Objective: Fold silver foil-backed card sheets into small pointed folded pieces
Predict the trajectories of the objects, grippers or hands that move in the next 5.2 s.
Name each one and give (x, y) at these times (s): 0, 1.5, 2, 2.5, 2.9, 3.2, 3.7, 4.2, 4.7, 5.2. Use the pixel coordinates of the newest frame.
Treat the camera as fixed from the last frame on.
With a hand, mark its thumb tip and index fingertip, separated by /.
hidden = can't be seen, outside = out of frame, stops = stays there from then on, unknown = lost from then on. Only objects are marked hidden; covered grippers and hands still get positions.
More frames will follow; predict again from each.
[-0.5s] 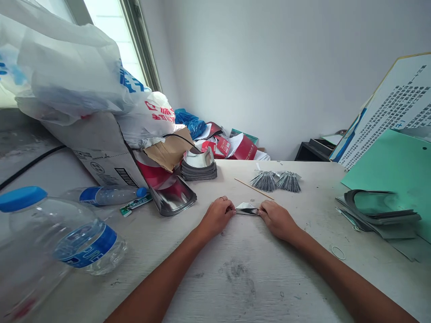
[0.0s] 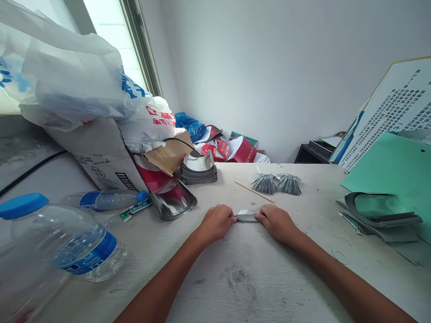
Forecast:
silver foil card piece: (246, 215) (245, 217) (246, 220) (248, 220) (250, 223) (250, 230) (249, 235) (250, 234) (251, 235) (253, 238)
left hand: (234, 218)/(233, 222) (233, 220)/(229, 225) (237, 225)/(236, 223) (238, 227)/(238, 222) (233, 227)/(242, 231) (236, 232)/(242, 235) (241, 232)/(240, 227) (246, 230)/(246, 233) (245, 232)/(245, 234) (248, 238)/(244, 238)
right hand: (257, 213)/(264, 220) (256, 216)/(262, 219) (258, 218)/(263, 222) (260, 224)/(262, 224) (261, 227)/(261, 230) (262, 229)/(261, 236) (258, 233)/(261, 229) (259, 231)/(258, 230) (256, 229)/(257, 231) (256, 233)/(262, 235)

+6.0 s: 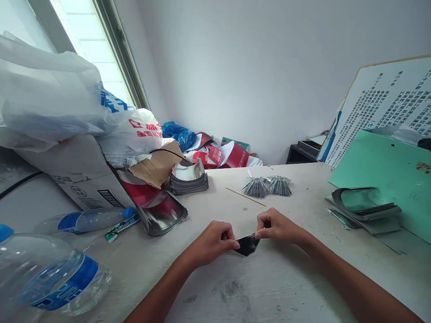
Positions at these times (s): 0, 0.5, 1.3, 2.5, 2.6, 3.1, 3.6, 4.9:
silver foil card piece: (247, 245) (249, 246) (243, 252) (245, 248) (244, 249) (249, 252) (245, 256) (246, 251)
left hand: (241, 246)/(232, 247) (240, 248)/(226, 250) (239, 249)/(240, 250) (234, 238)/(229, 246) (232, 240)/(227, 245) (240, 252)/(242, 262) (240, 255)/(244, 259) (244, 256)/(243, 257)
right hand: (254, 238)/(263, 237) (255, 241)/(268, 235) (246, 242)/(256, 245) (251, 238)/(252, 240) (251, 240)/(252, 240) (251, 240)/(254, 244) (250, 251)/(251, 256) (252, 258)/(253, 255)

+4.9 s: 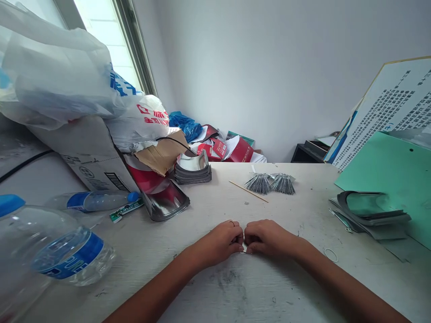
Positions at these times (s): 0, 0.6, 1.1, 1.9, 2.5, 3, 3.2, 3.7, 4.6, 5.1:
silver foil card piece: (244, 245) (246, 247) (244, 238) (240, 229) (240, 228) (239, 223) stops
left hand: (242, 250)/(241, 251) (242, 254)/(239, 251) (240, 253)/(231, 246) (237, 237)/(234, 228) (229, 230)/(234, 229) (234, 217)/(229, 219) (235, 219)/(231, 220) (235, 221)/(235, 220) (225, 217)/(232, 218) (231, 223)/(238, 224)
right hand: (249, 252)/(251, 249) (255, 251)/(259, 248) (256, 248)/(265, 248) (248, 234)/(245, 220) (251, 228)/(249, 231) (248, 228)/(245, 228) (246, 224)/(246, 226) (249, 222)/(249, 222) (252, 225)/(247, 226) (246, 223)/(246, 221)

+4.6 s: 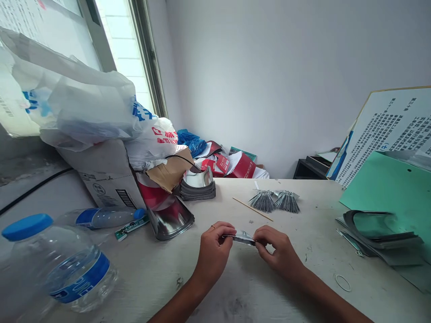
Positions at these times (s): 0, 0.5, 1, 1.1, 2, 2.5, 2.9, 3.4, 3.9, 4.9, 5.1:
silver foil card piece: (243, 238) (246, 238) (249, 236) (249, 234) (246, 230) (245, 225) (248, 226) (248, 229) (245, 230) (246, 230) (248, 232)
left hand: (231, 235)/(239, 235) (238, 241)/(245, 242) (241, 239)/(240, 237) (242, 240)/(238, 236) (241, 233)/(241, 236) (234, 230)/(234, 227) (233, 227)/(235, 227) (229, 223)/(233, 223) (225, 224)/(226, 226) (229, 229)/(227, 227) (229, 233)/(228, 229)
right hand: (259, 243)/(253, 245) (253, 241)/(253, 239) (256, 239)/(261, 237) (256, 238)/(261, 238) (262, 238)/(257, 237) (263, 245)/(256, 248) (264, 250)/(256, 254) (264, 249)/(257, 253) (262, 252)/(253, 257) (266, 230)/(264, 227) (268, 233)/(268, 229)

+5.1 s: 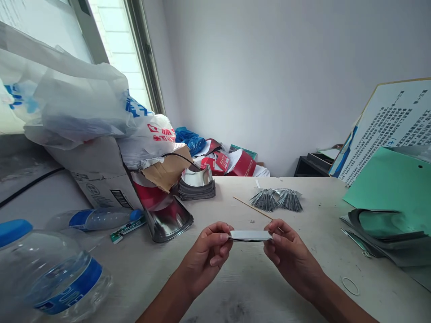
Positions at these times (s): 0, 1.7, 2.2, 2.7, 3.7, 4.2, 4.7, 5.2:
silver foil card piece: (251, 236) hidden hidden (257, 252) (246, 248) (248, 247) (248, 252) (250, 256)

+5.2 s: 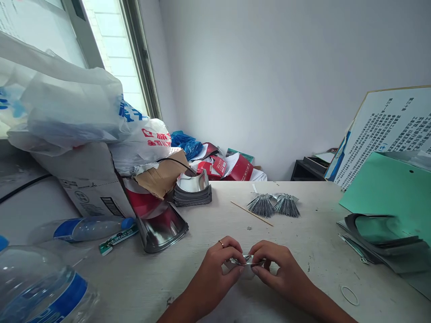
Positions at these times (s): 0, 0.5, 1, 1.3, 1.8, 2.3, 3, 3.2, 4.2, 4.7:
silver foil card piece: (247, 266) (247, 269) (250, 263) (253, 259) (251, 252) (251, 251) (252, 262) (252, 269) (253, 270) (257, 267)
left hand: (242, 269)/(247, 269) (244, 270)/(247, 265) (243, 260)/(240, 265) (245, 259)/(239, 264) (241, 249)/(235, 257) (236, 245)/(229, 254) (242, 263)/(241, 251) (246, 274)/(246, 264) (249, 264)/(246, 270) (251, 261)/(248, 261)
right hand: (256, 270)/(253, 272) (254, 271)/(249, 264) (257, 247)/(261, 257) (261, 237)/(268, 255) (262, 234)/(265, 246) (264, 237)/(268, 243) (260, 251)/(259, 245) (259, 260)/(257, 258) (260, 261)/(260, 268) (263, 249)/(267, 253)

